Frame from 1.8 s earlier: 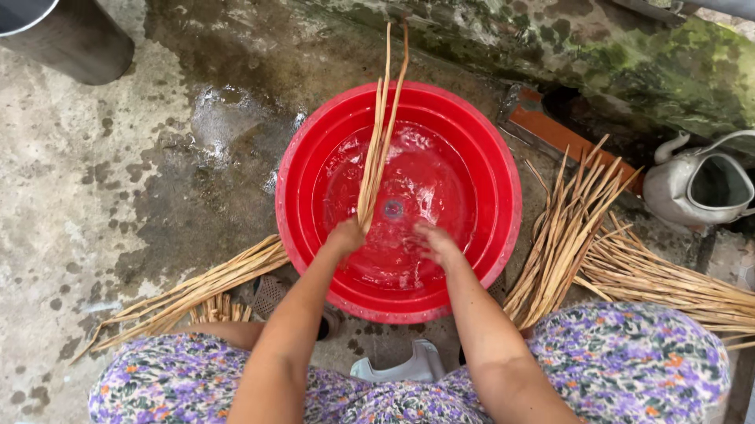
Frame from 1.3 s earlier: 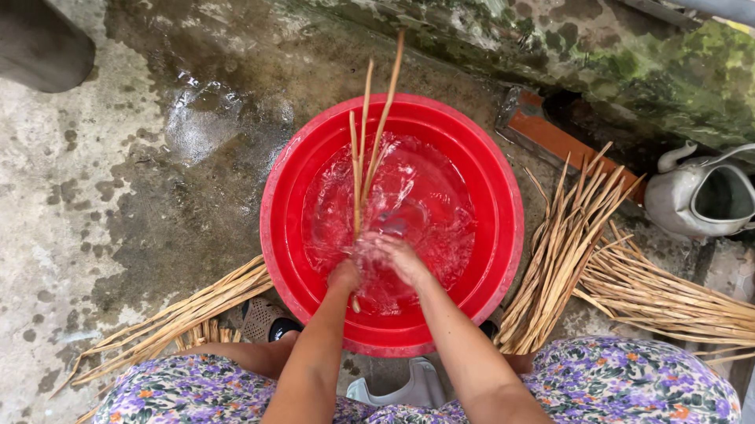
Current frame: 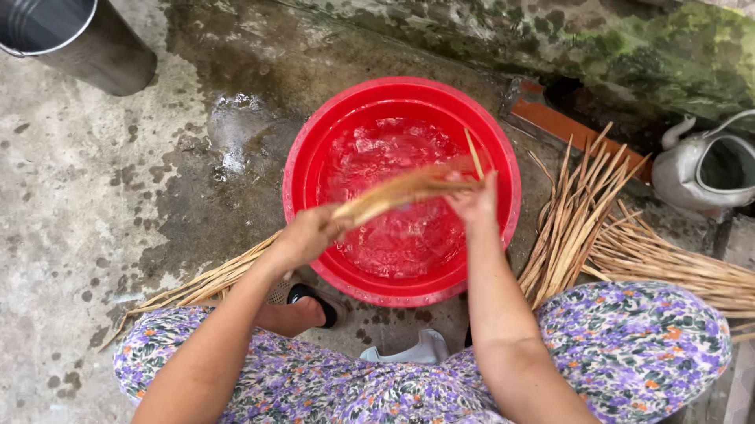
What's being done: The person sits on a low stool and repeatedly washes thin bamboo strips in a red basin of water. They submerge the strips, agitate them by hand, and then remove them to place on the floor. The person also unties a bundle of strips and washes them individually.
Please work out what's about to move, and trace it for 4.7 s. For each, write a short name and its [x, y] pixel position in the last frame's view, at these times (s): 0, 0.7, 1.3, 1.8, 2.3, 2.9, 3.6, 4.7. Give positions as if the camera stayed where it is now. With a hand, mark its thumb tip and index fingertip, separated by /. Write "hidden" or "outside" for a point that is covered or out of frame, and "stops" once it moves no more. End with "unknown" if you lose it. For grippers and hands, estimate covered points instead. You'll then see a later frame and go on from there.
small bunch of tan strips: [401, 191] [378, 181] [358, 175] [366, 172] [421, 219] [365, 164] [365, 153] [393, 195]
left hand: [350, 225]/[349, 227] [312, 203]/[316, 219] [364, 206]/[366, 212] [365, 202]/[371, 210] [402, 253]/[390, 269] [362, 215]/[359, 222] [339, 207]/[334, 205] [419, 264]/[418, 260]
right hand: [496, 170]/[465, 172] [507, 187]/[490, 187] [367, 182]/[361, 183] [397, 164]/[386, 165] [447, 172]/[436, 172] [352, 187]/[346, 184] [447, 205]/[450, 213] [397, 229]/[395, 230]

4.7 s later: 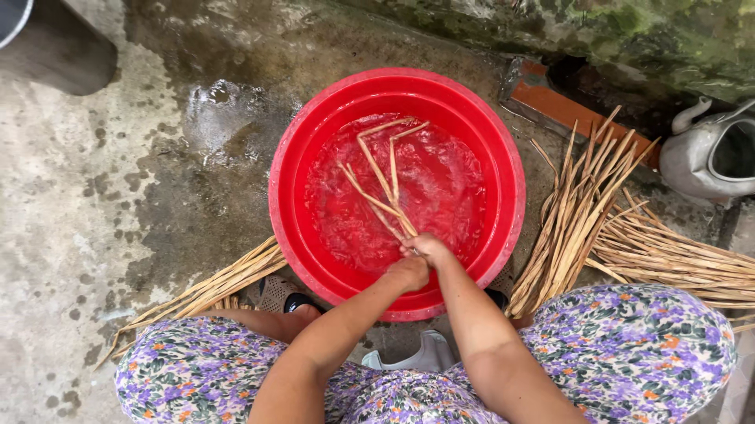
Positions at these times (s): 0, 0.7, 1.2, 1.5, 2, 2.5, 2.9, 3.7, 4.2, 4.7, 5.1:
small bunch of tan strips: [389, 200] [335, 191] [586, 189] outside hidden hidden hidden hidden hidden hidden hidden
small bunch of tan strips: hidden hidden hidden hidden hidden hidden hidden [193, 285] [359, 158] [397, 171] [394, 155]
left hand: [421, 272]/[420, 267] [346, 221]/[341, 219] [359, 225]/[357, 204] [327, 213]/[331, 198] [237, 216]/[229, 207] [291, 260]/[262, 223] [294, 250]/[281, 226] [221, 201]/[217, 208] [342, 173]/[351, 172] [376, 248]/[379, 227] [377, 241]/[377, 224]
right hand: [396, 235]/[394, 235] [366, 193]/[344, 209] unknown

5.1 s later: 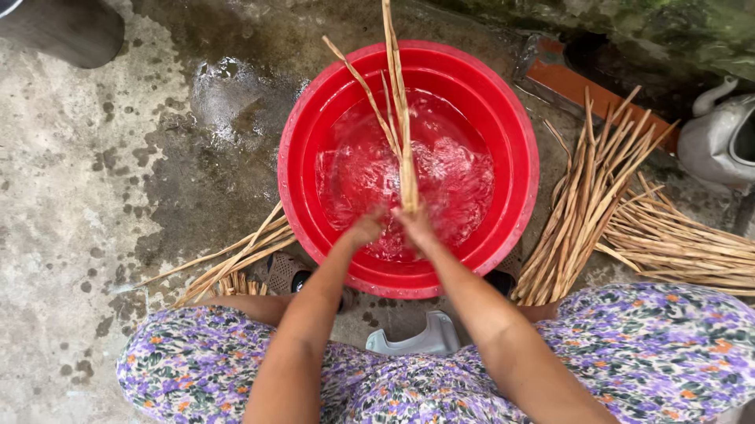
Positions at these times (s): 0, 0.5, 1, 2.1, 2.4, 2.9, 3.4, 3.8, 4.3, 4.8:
small bunch of tan strips: [401, 135] [429, 135] [420, 137] [347, 152] [352, 148] [390, 195] [364, 155] [386, 186] [337, 140] [370, 203]
left hand: [383, 223]/[383, 206] [385, 226]/[374, 218] [391, 191]/[395, 208] [348, 178]/[349, 177] [351, 194]/[347, 202] [313, 237]/[324, 225] [340, 212]/[334, 219] [282, 229]/[286, 226] [311, 192]/[311, 200] [278, 242]/[278, 242]
right hand: [400, 208]/[411, 209] [428, 203]/[433, 206] [390, 193]/[382, 203] [344, 195]/[342, 177] [362, 180]/[343, 178] [501, 155]/[493, 153] [361, 172]/[347, 175] [515, 147]/[499, 145] [382, 164]/[355, 170] [491, 165]/[481, 165]

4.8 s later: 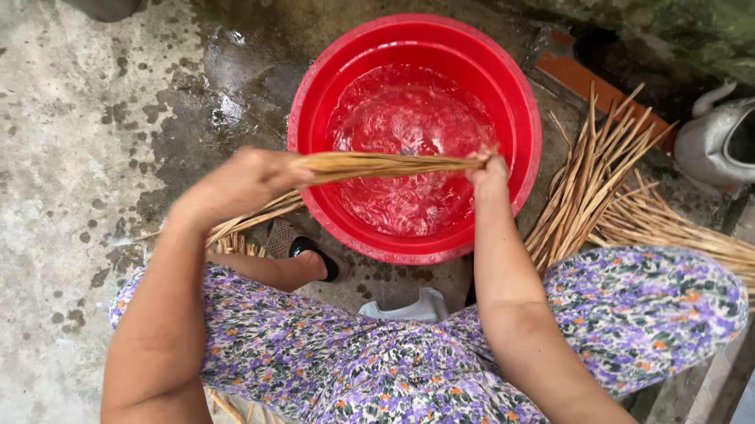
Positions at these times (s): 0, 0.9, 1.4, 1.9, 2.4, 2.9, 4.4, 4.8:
small bunch of tan strips: [383, 165] [397, 173] [387, 112] [386, 168] [405, 132] [345, 93] [381, 148] [413, 165]
left hand: [301, 171]/[299, 176] [329, 196]/[329, 197] [348, 183]/[353, 182] [305, 181]/[316, 173] [385, 206]/[371, 215] [264, 123]/[273, 134] [422, 209]/[416, 208] [357, 172]/[353, 170]
right hand: [501, 147]/[492, 147] [488, 143]/[484, 139] [380, 134]/[365, 133] [507, 151]/[494, 151] [401, 143]/[398, 145] [490, 157]/[475, 161] [402, 180]/[398, 185] [494, 144]/[480, 141]

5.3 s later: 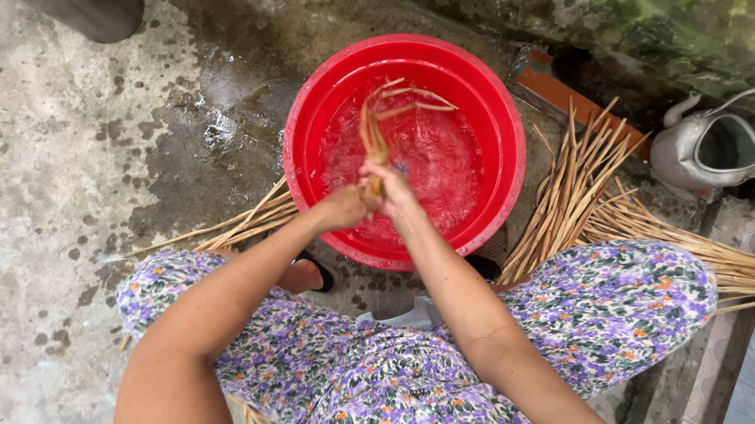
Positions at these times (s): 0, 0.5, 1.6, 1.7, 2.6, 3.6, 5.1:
small bunch of tan strips: [374, 135] [384, 159] [363, 140] [360, 120] [365, 142] [386, 134] [368, 122]
left hand: [380, 206]/[368, 216] [364, 186]/[364, 177] [325, 162]/[326, 162] [333, 161]/[337, 162] [362, 182]/[359, 187] [354, 196]/[353, 191] [345, 162]/[350, 170]
right hand: [376, 162]/[373, 158] [434, 163]/[404, 172] [470, 161]/[438, 166] [427, 151]/[395, 157] [360, 170]/[355, 171] [371, 191]/[373, 184] [408, 146]/[391, 156]

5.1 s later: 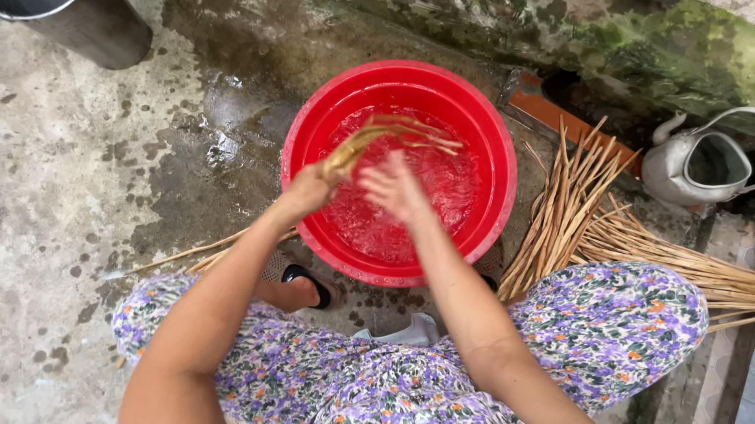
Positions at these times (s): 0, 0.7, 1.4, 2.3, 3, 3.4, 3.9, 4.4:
small bunch of tan strips: [366, 135] [355, 130] [388, 177] [402, 168] [404, 207] [367, 148] [379, 176] [379, 143]
left hand: [344, 174]/[350, 183] [343, 176]/[350, 177] [374, 207]/[371, 216] [390, 223]/[387, 223] [361, 230]/[365, 231] [362, 209]/[363, 217] [320, 199]/[326, 211] [356, 208]/[352, 207]
right hand: [406, 157]/[390, 167] [437, 160]/[411, 168] [428, 180]/[407, 190] [401, 160]/[396, 163] [450, 166]/[446, 164] [357, 168]/[352, 168] [480, 173]/[466, 169] [379, 189]/[374, 186]

